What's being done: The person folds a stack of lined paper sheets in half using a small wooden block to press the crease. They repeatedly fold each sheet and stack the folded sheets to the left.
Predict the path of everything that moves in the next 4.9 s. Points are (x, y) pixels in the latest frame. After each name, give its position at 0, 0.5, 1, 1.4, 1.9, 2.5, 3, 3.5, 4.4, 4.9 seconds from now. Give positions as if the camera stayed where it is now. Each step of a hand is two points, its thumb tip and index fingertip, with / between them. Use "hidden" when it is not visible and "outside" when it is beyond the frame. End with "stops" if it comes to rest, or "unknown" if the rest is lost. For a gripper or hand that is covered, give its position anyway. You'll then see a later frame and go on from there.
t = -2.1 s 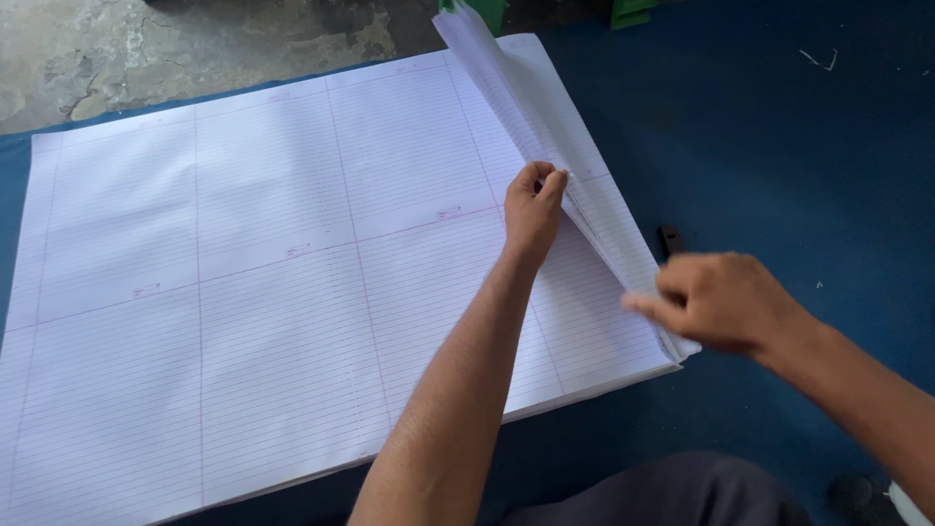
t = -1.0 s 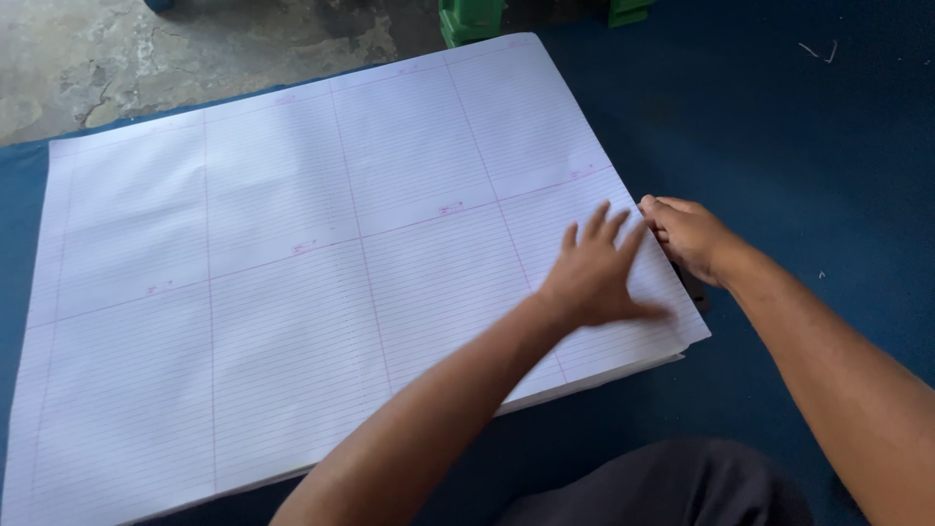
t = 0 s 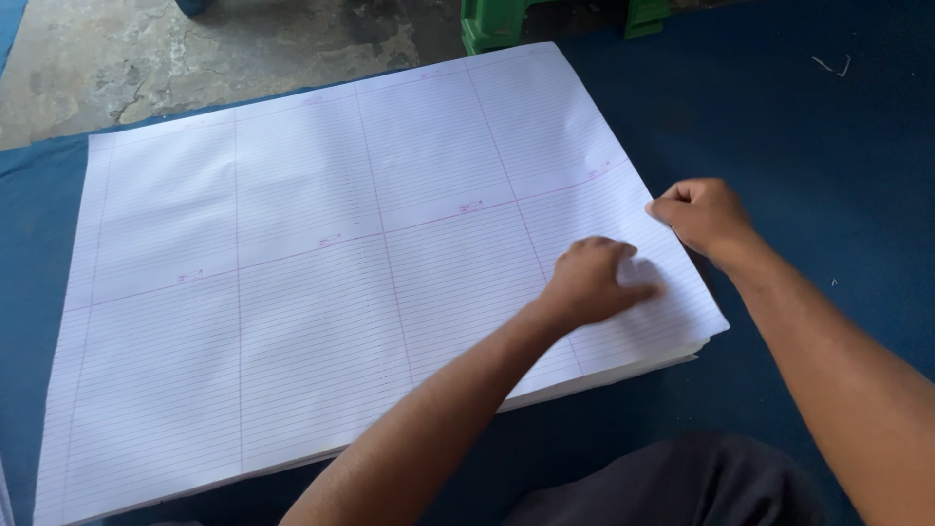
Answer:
bunch of large lined paper sheets: (365, 245) (325, 252) (286, 276) (280, 274) (218, 287) (190, 295) (177, 296) (180, 297) (185, 294) (214, 282)
left hand: (658, 295)/(629, 254) (523, 170)/(525, 186) (363, 218)/(362, 225) (219, 282)/(220, 286) (101, 326)/(93, 323) (42, 335)/(37, 333) (30, 340)/(25, 342) (20, 341)/(25, 343) (71, 323)/(56, 337) (125, 291)/(176, 252)
right hand: (648, 208)/(654, 221) (530, 197)/(542, 209) (369, 253)/(394, 257) (378, 249)/(395, 194) (298, 282)/(339, 212) (276, 289)/(313, 220) (269, 272)/(305, 216) (284, 265)/(311, 213) (289, 273)/(308, 223) (379, 214)/(402, 192)

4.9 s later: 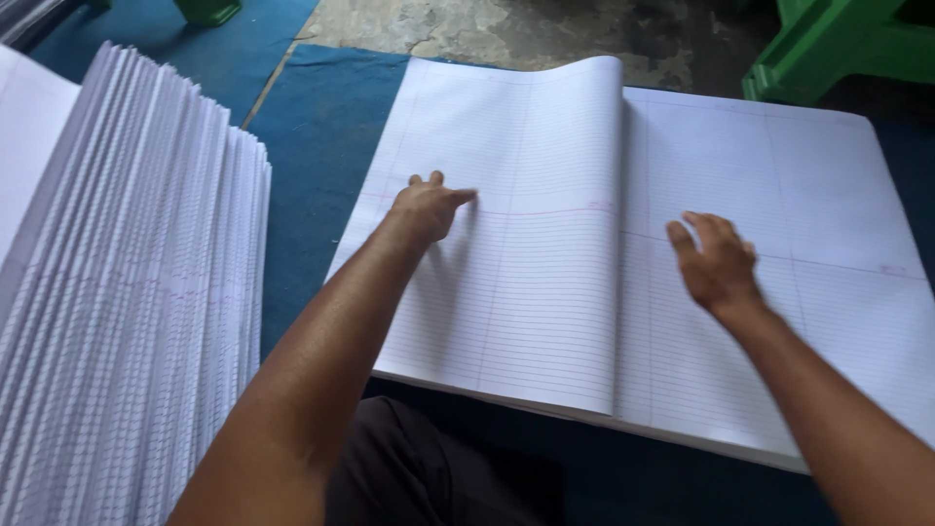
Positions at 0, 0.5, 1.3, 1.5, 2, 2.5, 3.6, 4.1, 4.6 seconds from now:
small dark wooden block: outside outside outside outside (787, 213) (591, 302) (620, 86) (617, 75) (611, 191)
left hand: (432, 205)/(475, 189) (501, 257)/(483, 193) (504, 255)/(508, 188) (501, 252)/(506, 188) (495, 251)/(506, 189) (491, 251)/(501, 189) stops
right hand: (675, 228)/(690, 216) outside outside outside (780, 257)/(765, 220) (605, 314)/(579, 308) (620, 119)/(621, 110) (633, 116)/(623, 98) (625, 216)/(603, 207)

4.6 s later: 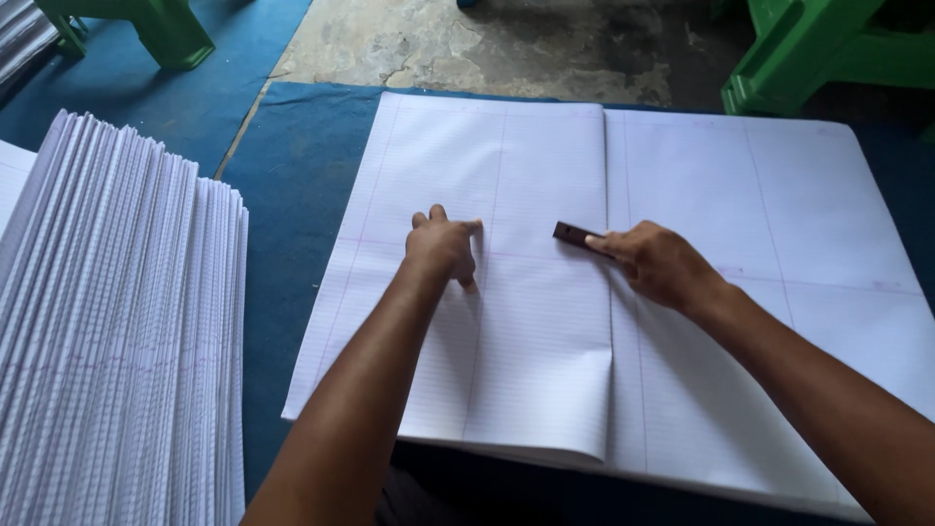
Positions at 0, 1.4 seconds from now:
small dark wooden block: (590, 241) (742, 321)
left hand: (470, 292)/(478, 222) (474, 297)/(464, 257)
right hand: (611, 252)/(588, 243) (769, 356)/(751, 331)

